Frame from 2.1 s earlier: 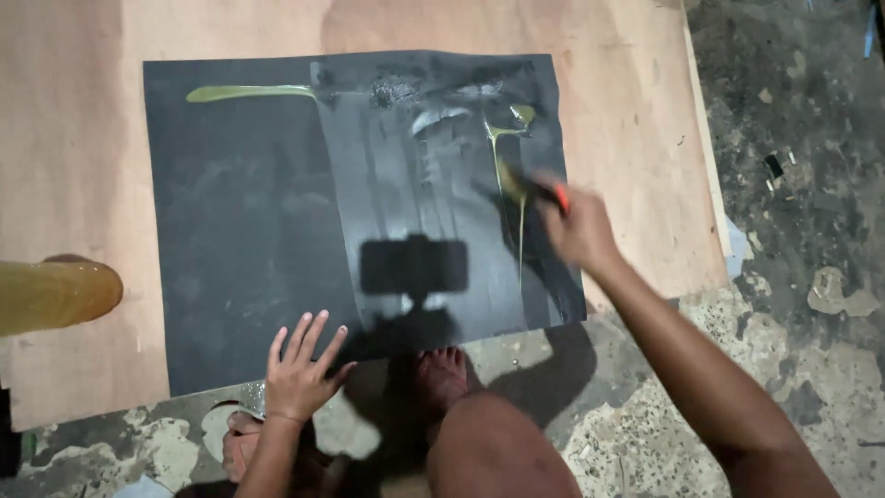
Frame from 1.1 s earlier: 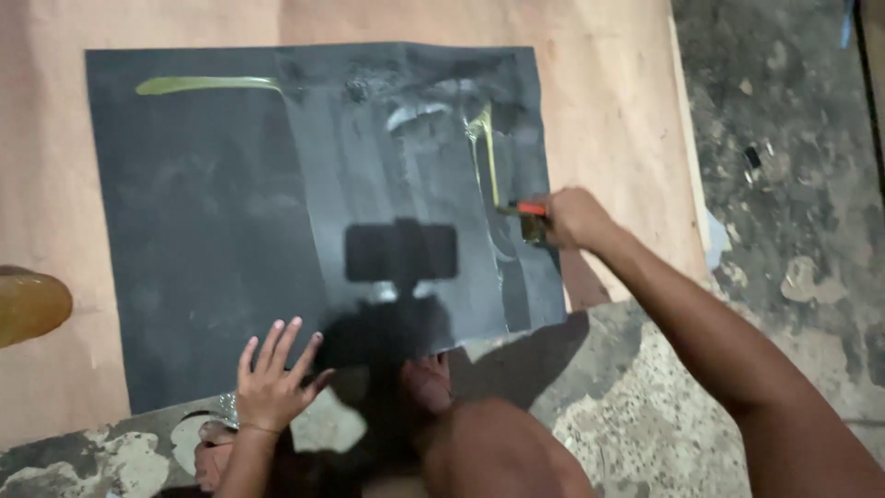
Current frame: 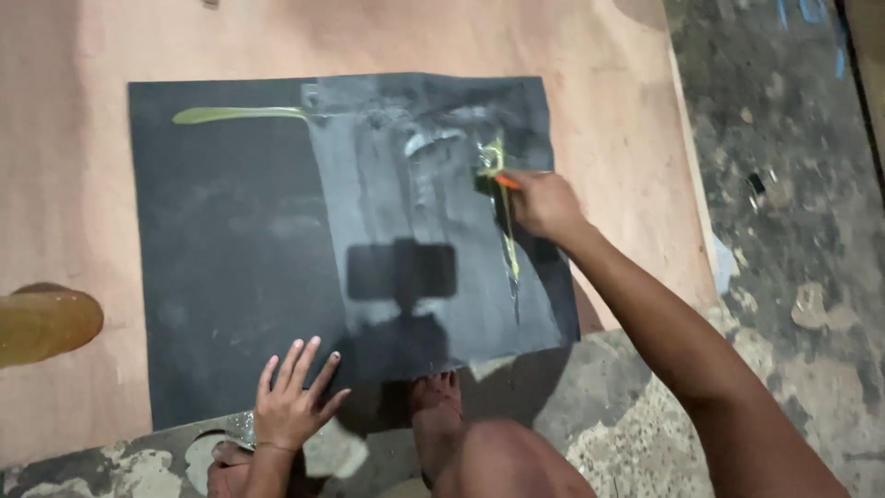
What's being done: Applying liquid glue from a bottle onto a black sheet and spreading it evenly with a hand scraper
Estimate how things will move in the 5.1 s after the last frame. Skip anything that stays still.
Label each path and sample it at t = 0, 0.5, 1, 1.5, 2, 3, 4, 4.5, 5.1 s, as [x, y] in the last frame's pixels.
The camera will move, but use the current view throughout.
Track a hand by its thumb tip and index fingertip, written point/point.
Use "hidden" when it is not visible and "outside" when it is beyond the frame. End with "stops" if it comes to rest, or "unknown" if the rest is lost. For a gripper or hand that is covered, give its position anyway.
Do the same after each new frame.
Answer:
hand scraper with orange grip: [498, 181] [493, 117] [497, 257] [509, 247] [507, 294] [471, 197] [246, 62] [315, 87] [244, 116]
right hand: [511, 192]/[497, 174] [523, 127]/[495, 107] [523, 260]/[494, 245] [521, 254]/[523, 256] [531, 309]/[498, 290] [480, 209]/[480, 212] [263, 67]/[277, 74] [317, 84]/[337, 87] [280, 134]/[265, 123]

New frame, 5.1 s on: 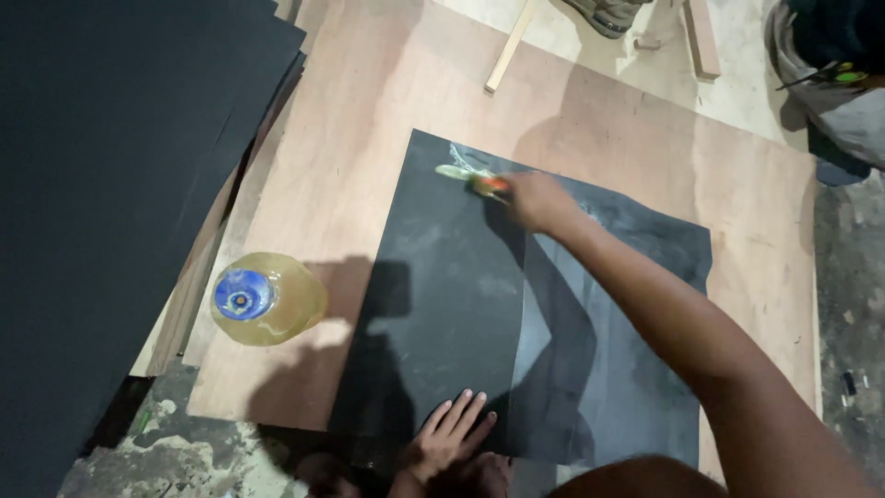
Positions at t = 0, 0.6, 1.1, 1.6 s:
hand scraper with orange grip: [488, 185] [469, 136] [458, 136] [430, 121]
right hand: [512, 209]/[500, 195] [477, 136]/[488, 153] [461, 164]/[469, 162] [437, 123]/[451, 137]

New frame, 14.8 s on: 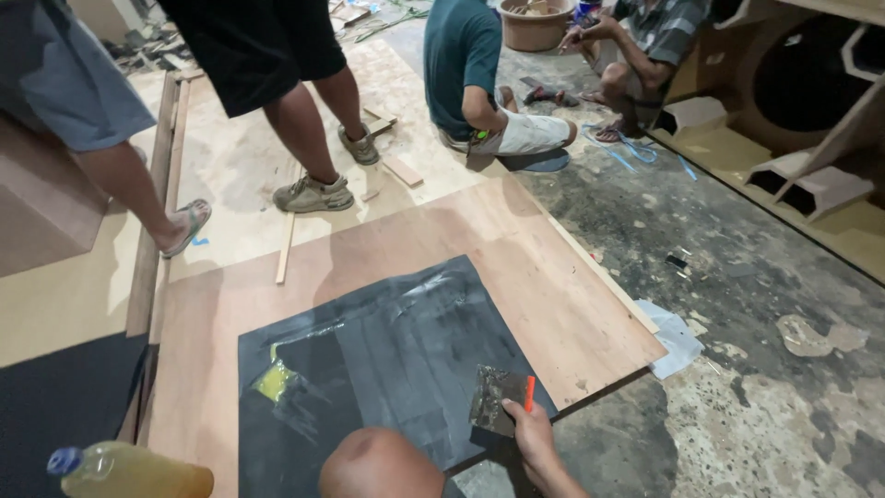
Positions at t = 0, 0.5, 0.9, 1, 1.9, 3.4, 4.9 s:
hand scraper with orange grip: [501, 401] [488, 397] [464, 392] [439, 382] [269, 378] [257, 440] [240, 493]
right hand: [506, 400]/[505, 407] [494, 396]/[496, 403] [465, 391]/[466, 387] [442, 385]/[441, 378] [270, 379]/[277, 375] [270, 436]/[260, 437] [260, 479]/[259, 490]

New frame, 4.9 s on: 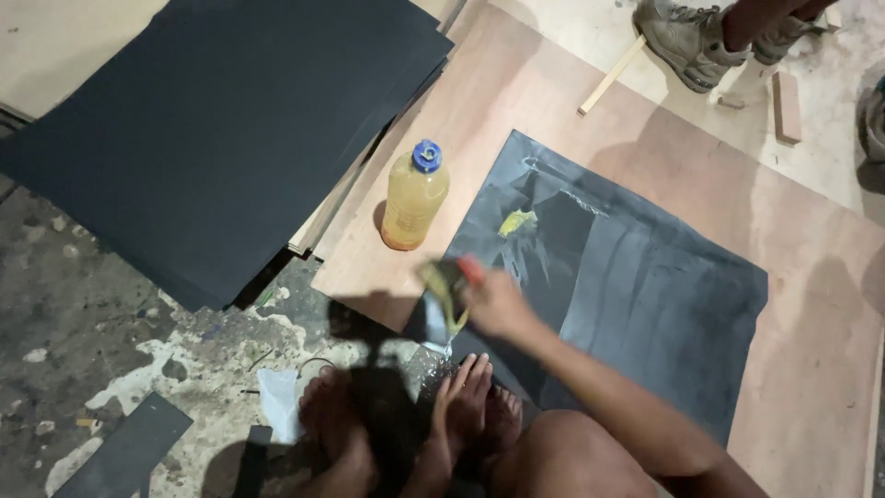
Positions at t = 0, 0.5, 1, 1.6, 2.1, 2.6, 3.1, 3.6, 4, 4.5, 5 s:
hand scraper with orange grip: [449, 279] [546, 188] [484, 283] [451, 336] [579, 213] [528, 272] [468, 379] [584, 253] [598, 213] [559, 276] [592, 257]
left hand: [480, 393]/[489, 366] [490, 394]/[487, 367] [487, 399]/[490, 367] [426, 400]/[430, 384] [417, 348]/[416, 322] [419, 343]/[418, 321] stops
right hand: [472, 287]/[465, 293] [561, 194]/[550, 179] [500, 294]/[487, 283] [471, 350]/[471, 343] [601, 217]/[585, 201] [546, 291]/[532, 273] [487, 387]/[492, 382] [605, 269]/[588, 247] [617, 218]/[600, 197] [574, 287]/[564, 271] [615, 268]/[598, 251]

